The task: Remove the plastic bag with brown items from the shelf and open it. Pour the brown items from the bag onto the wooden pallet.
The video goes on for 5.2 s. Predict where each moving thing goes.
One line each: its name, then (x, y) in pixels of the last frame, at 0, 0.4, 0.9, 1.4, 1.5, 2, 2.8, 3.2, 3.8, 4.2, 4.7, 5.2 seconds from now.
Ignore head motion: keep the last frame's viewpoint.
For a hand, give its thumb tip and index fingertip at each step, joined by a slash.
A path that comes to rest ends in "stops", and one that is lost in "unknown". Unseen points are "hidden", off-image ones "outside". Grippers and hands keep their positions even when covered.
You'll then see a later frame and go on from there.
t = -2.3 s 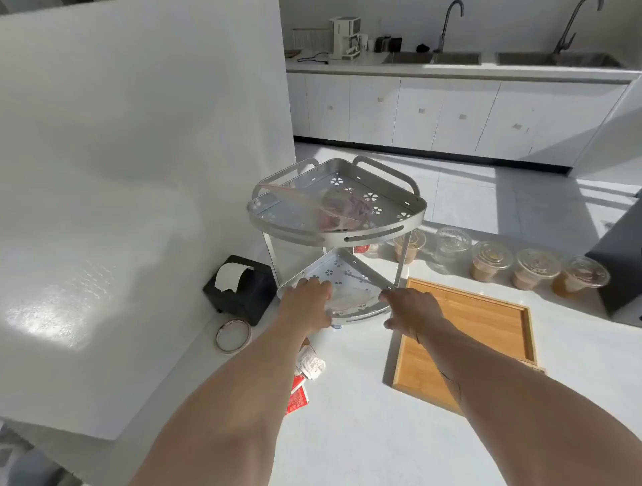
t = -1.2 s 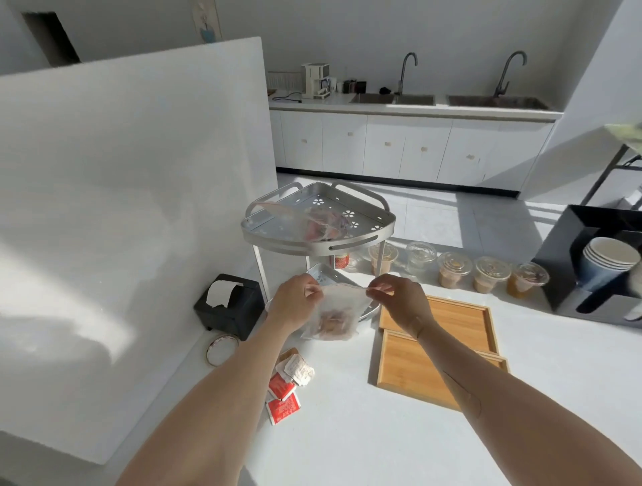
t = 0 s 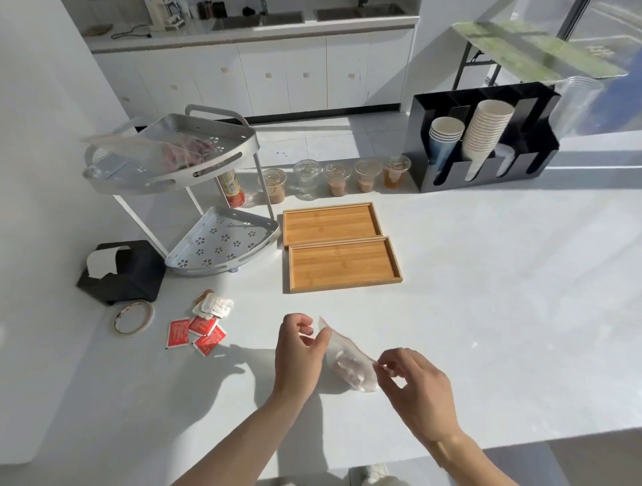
clear zip bag (brown packets): (348, 359) (338, 368) (327, 373) (331, 373) (332, 373) (333, 373) (336, 356) (343, 369) (316, 314) (349, 271) (366, 239) (330, 246)
bunch of brown and white packets: (351, 368) (347, 366) (344, 383) (342, 398) (343, 397) (336, 388) (332, 367) (337, 384) (311, 323) (339, 282) (353, 253) (309, 254)
left hand: (328, 332)/(320, 334) (327, 365)/(332, 374) (321, 372)/(325, 381) (330, 365)/(329, 370) (327, 367)/(330, 370) (325, 351)/(322, 363) (313, 337)/(305, 350) (334, 354)/(320, 364) (296, 346)/(294, 321) (318, 301)/(313, 292) (324, 275)/(322, 269) (287, 246)/(285, 245)
right hand: (377, 373)/(381, 373) (353, 397)/(351, 396) (331, 364)/(333, 369) (331, 354)/(333, 363) (335, 356)/(336, 364) (338, 350)/(340, 357) (375, 322)/(384, 324) (351, 321)/(356, 339) (333, 274)/(340, 289) (348, 231)/(356, 244) (372, 204)/(378, 215) (360, 228)/(362, 234)

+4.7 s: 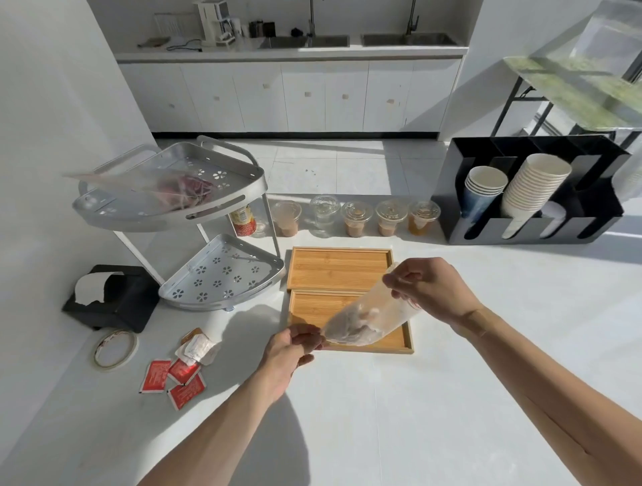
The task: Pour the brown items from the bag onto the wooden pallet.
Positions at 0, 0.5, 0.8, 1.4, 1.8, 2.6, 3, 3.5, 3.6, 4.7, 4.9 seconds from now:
clear zip bag (brown packets): (371, 315) (332, 307) (322, 303) (323, 292) (326, 288) (331, 276) (329, 274) (319, 268) (319, 268) (262, 365) (218, 407)
bunch of brown and white packets: (354, 327) (303, 318) (296, 311) (294, 299) (324, 310) (336, 311) stops
left hand: (319, 341)/(319, 334) (283, 302)/(279, 301) (288, 288)/(284, 286) (306, 269)/(301, 265) (317, 265)/(312, 262) (323, 246)/(320, 243) (317, 240)/(313, 237) (305, 236)/(300, 233) (304, 235)/(298, 232) (213, 334)/(212, 336) (163, 372)/(165, 378)
right hand: (383, 276)/(389, 289) (370, 289)/(371, 297) (360, 302)/(359, 306) (356, 303)/(355, 309) (353, 306)/(353, 312) (362, 291)/(361, 300) (357, 291)/(356, 298) (353, 285)/(350, 292) (353, 285)/(350, 291) (316, 322)/(321, 325) (274, 359)/(277, 355)

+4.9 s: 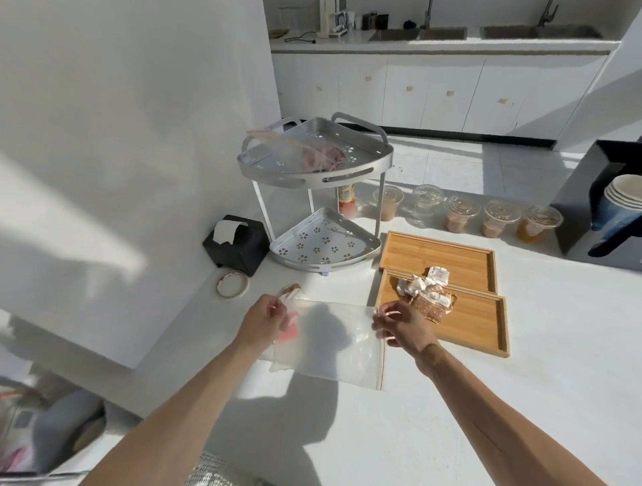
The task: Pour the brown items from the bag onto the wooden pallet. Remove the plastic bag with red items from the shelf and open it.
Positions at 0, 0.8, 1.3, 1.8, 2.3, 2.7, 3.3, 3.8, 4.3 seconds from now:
clear zip bag (brown packets): (329, 343) (225, 395) (226, 396) (229, 387) stops
clear zip bag (red packets): (301, 151) (301, 151) (301, 151) (301, 151) (301, 151) (297, 152) (324, 115) (426, 247) (455, 397)
bunch of red packets: (323, 158) (323, 158) (323, 158) (323, 158) (323, 158) (315, 161) (324, 145) (413, 271) (448, 404)
left hand: (278, 307)/(279, 312) (203, 359)/(201, 362) (202, 361)/(200, 359) (220, 287)/(217, 281) (231, 146)/(232, 123) (253, 145)/(257, 136) (276, 55)/(276, 54) (395, 218)/(393, 213) (429, 359)/(435, 361)
right hand: (372, 320)/(375, 318) (278, 377)/(280, 378) (276, 373)/(287, 369) (315, 296)/(326, 286) (309, 161)/(328, 139) (315, 147)/(314, 140) (365, 69)/(365, 70) (489, 240)/(489, 241) (506, 409)/(507, 412)

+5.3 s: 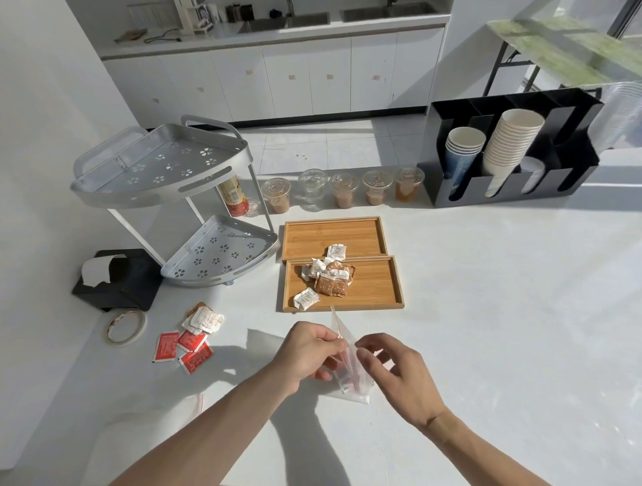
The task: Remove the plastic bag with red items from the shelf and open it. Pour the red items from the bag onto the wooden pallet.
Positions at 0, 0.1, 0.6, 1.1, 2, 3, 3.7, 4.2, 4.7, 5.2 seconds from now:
clear zip bag (red packets): (350, 361) (353, 360) (359, 367) (363, 366) (364, 367) (377, 352) (366, 329) (363, 280) (329, 235) (336, 218)
bunch of red packets: (350, 377) (353, 378) (355, 386) (358, 384) (359, 379) (372, 358) (358, 335) (348, 296) (302, 249) (319, 228)
left hand: (344, 342)/(346, 349) (346, 344)/(347, 350) (370, 351)/(364, 357) (375, 346)/(371, 353) (367, 343)/(364, 355) (360, 332)/(357, 349) (311, 354)/(313, 346) (317, 311)/(317, 302) (282, 242)/(283, 238) (300, 196)/(308, 196)
right hand: (356, 351)/(356, 350) (363, 341)/(358, 343) (365, 338)/(366, 348) (374, 344)/(372, 352) (378, 344)/(381, 356) (372, 291)/(385, 331) (365, 297)/(366, 308) (360, 240)/(357, 249) (362, 201)/(360, 209) (368, 212)/(368, 218)

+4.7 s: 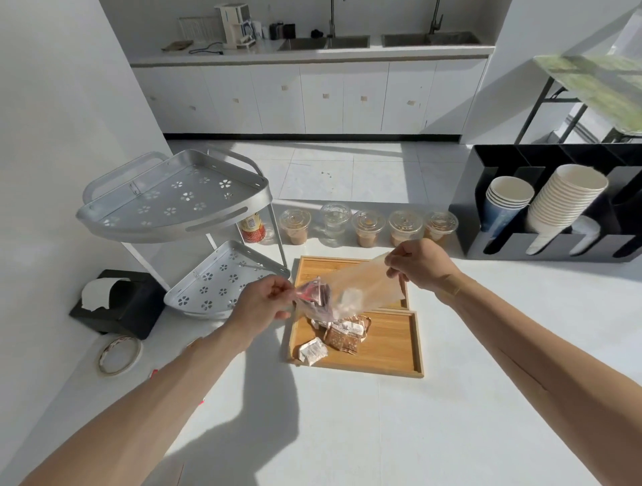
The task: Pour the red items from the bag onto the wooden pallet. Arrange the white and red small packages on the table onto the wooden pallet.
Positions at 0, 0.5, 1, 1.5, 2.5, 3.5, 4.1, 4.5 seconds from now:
clear zip bag (red packets): (346, 291) (357, 261) (367, 251) (368, 247) (356, 235) (211, 413) outside outside
bunch of red packets: (315, 298) (335, 271) (355, 265) (378, 279) stops
left hand: (293, 292)/(294, 289) (319, 239)/(327, 240) (357, 220)/(363, 220) (364, 215)/(371, 216) (341, 211)/(348, 206) (165, 362)/(161, 371) (174, 461)/(167, 465) (191, 474)/(183, 470)
right hand: (388, 257)/(385, 266) (392, 260)/(391, 266) (397, 271)/(395, 275) (392, 270)/(391, 274) (386, 263)/(382, 262) (277, 364)/(281, 366) (281, 460)/(278, 456) (286, 478)/(288, 468)

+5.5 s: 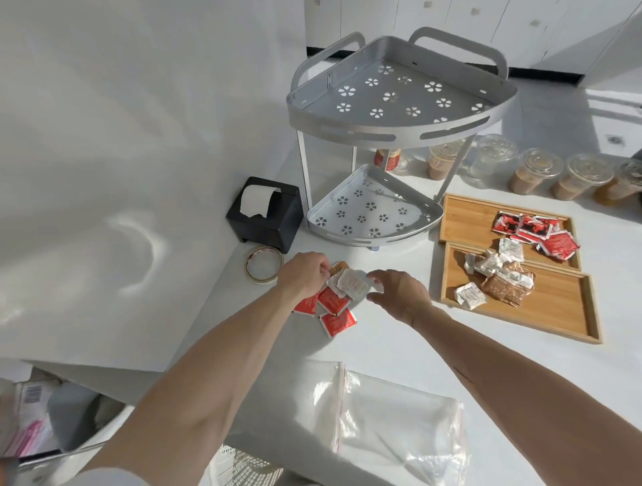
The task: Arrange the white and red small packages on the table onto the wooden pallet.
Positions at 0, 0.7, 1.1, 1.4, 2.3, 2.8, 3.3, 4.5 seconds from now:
small white and brown packet: (337, 276) (340, 279) (351, 278) (349, 280) (501, 238) (512, 247) (552, 247) (558, 302)
small white packet: (355, 285) (373, 290) (404, 313) (412, 320) (577, 316) (566, 304) stops
left hand: (327, 267)/(326, 265) (338, 267)/(342, 266) (343, 270)/(353, 270) (342, 271)/(351, 270) (507, 240)/(501, 224) (518, 250)/(495, 230) (558, 251)/(544, 239) (499, 323)/(483, 297)
right hand: (368, 292)/(367, 272) (374, 283)/(375, 276) (413, 316)/(407, 299) (422, 323)/(411, 305) (582, 310)/(573, 304) (579, 299)/(562, 291) (591, 308)/(567, 297) (573, 328)/(566, 315)

